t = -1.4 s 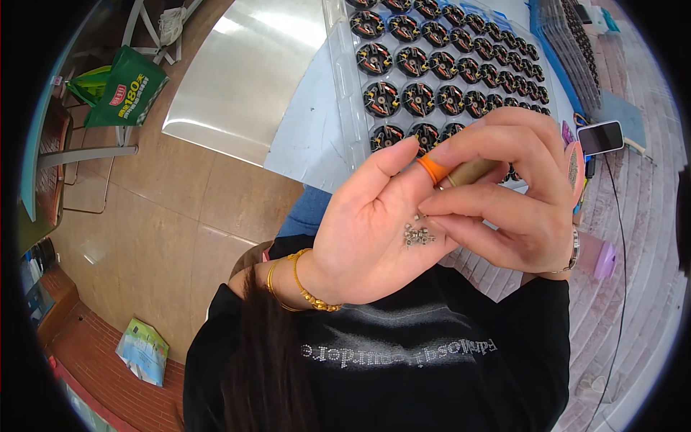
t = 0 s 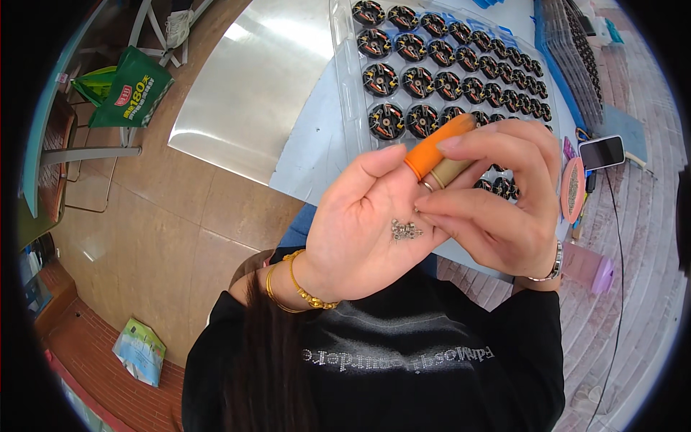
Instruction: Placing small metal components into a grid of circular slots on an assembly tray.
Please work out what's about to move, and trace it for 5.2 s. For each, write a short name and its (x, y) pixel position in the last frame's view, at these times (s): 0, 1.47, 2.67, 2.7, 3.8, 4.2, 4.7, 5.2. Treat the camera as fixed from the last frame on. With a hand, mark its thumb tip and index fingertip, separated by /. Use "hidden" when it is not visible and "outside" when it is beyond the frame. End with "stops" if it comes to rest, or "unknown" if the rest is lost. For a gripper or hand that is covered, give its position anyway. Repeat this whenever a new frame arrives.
handful of small metal parts: (405, 230) (399, 240) (412, 235) (412, 236) hidden hidden hidden (336, 176)
small metal part: hidden hidden (393, 193) (395, 196) hidden hidden hidden (298, 143)
left hand: (401, 142)/(476, 129) (430, 175)/(469, 139) (409, 142)/(486, 139) (409, 145)/(486, 142) unknown
right hand: (444, 219)/(440, 199) (458, 186)/(468, 169) (453, 223)/(453, 202) (451, 220)/(449, 202) (432, 172)/(427, 164) (427, 187)/(421, 173) (430, 189)/(418, 176) (433, 183)/(429, 163)

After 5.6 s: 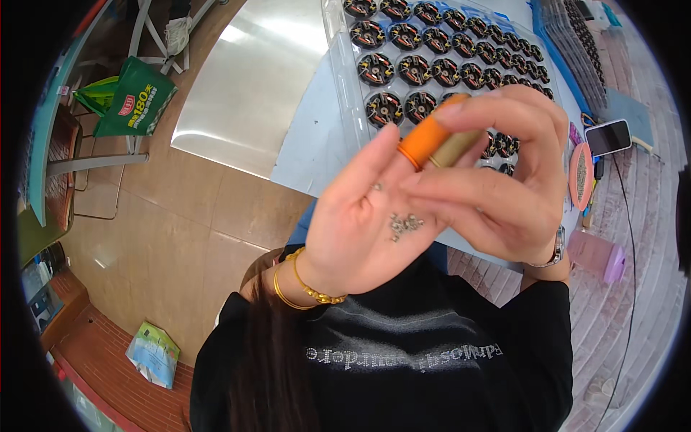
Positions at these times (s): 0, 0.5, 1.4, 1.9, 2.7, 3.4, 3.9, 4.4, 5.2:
handful of small metal parts: (404, 225) (425, 236) (406, 238) (411, 250) (400, 232) (395, 232) (395, 231) (401, 230) (403, 236)
small metal part: (378, 187) (411, 197) (414, 191) (401, 120) hidden hidden hidden hidden hidden
left hand: (381, 123)/(453, 105) (400, 139)/(485, 134) (383, 132)/(480, 144) (410, 145)/(486, 179) (369, 122)/(473, 129) (363, 123)/(469, 127) (359, 120)/(465, 118) (379, 124)/(463, 121) (379, 127)/(467, 128)
right hand: (431, 192)/(421, 173) (439, 204)/(437, 186) (438, 188)/(429, 183) (430, 123)/(420, 108) (470, 202)/(458, 175) (446, 212)/(435, 192) (451, 207)/(447, 196) (452, 227)/(452, 207) (441, 215)/(439, 196)

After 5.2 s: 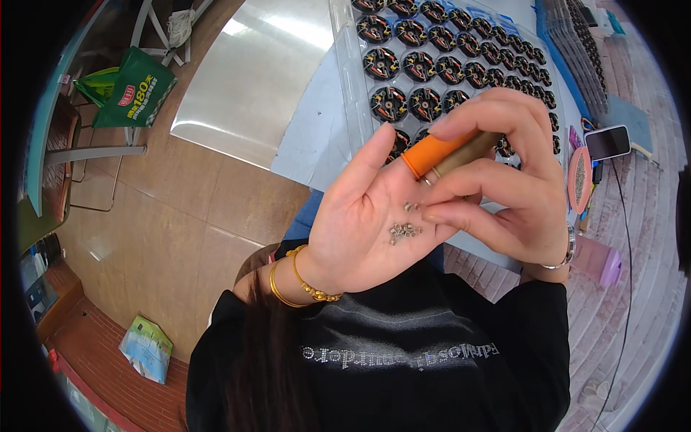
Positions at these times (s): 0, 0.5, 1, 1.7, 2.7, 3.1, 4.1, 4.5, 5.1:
small metal part: hidden hidden (417, 221) (395, 72) hidden hidden hidden hidden hidden
small metal part: hidden hidden hidden hidden hidden (412, 214) (390, 34) hidden hidden
small metal part: hidden hidden hidden hidden hidden hidden (400, 209) (396, 208) (392, 94)
left hand: (383, 120)/(470, 126) (375, 117)/(469, 121) (392, 124)/(477, 139) unknown
right hand: (443, 210)/(442, 191) (441, 215)/(435, 195) (437, 220)/(434, 206) (414, 74)/(412, 61) (436, 224)/(418, 208) (441, 213)/(432, 195) (407, 35)/(407, 27) (413, 46)/(401, 36) (437, 199)/(415, 189)

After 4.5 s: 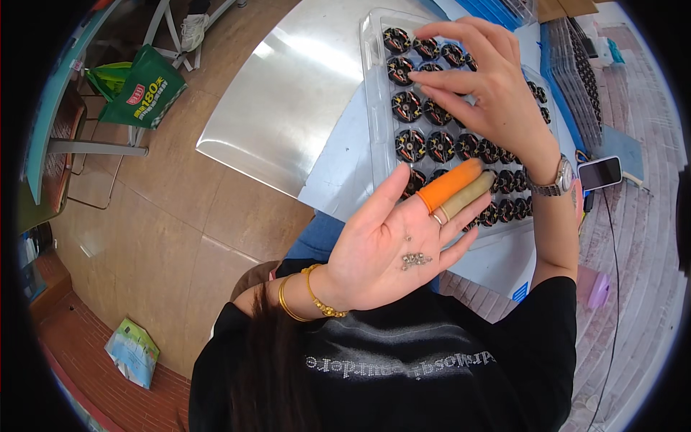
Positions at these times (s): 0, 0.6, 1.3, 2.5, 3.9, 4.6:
handful of small metal parts: (415, 260) (416, 258) (417, 259) (531, 226) hidden hidden
small metal part: (408, 239) (411, 133) (405, 42) hidden hidden hidden
left hand: (404, 158)/(476, 167) (398, 161)/(478, 168) (408, 161)/(476, 169) (556, 180)/(580, 186) (263, 50)/(264, 18) (261, 56)/(273, 23)
right hand: (432, 88)/(422, 77) (446, 232)/(430, 224) (420, 46)/(420, 39) (619, 214)/(625, 207) (592, 219)/(590, 213) (593, 188)/(599, 181)

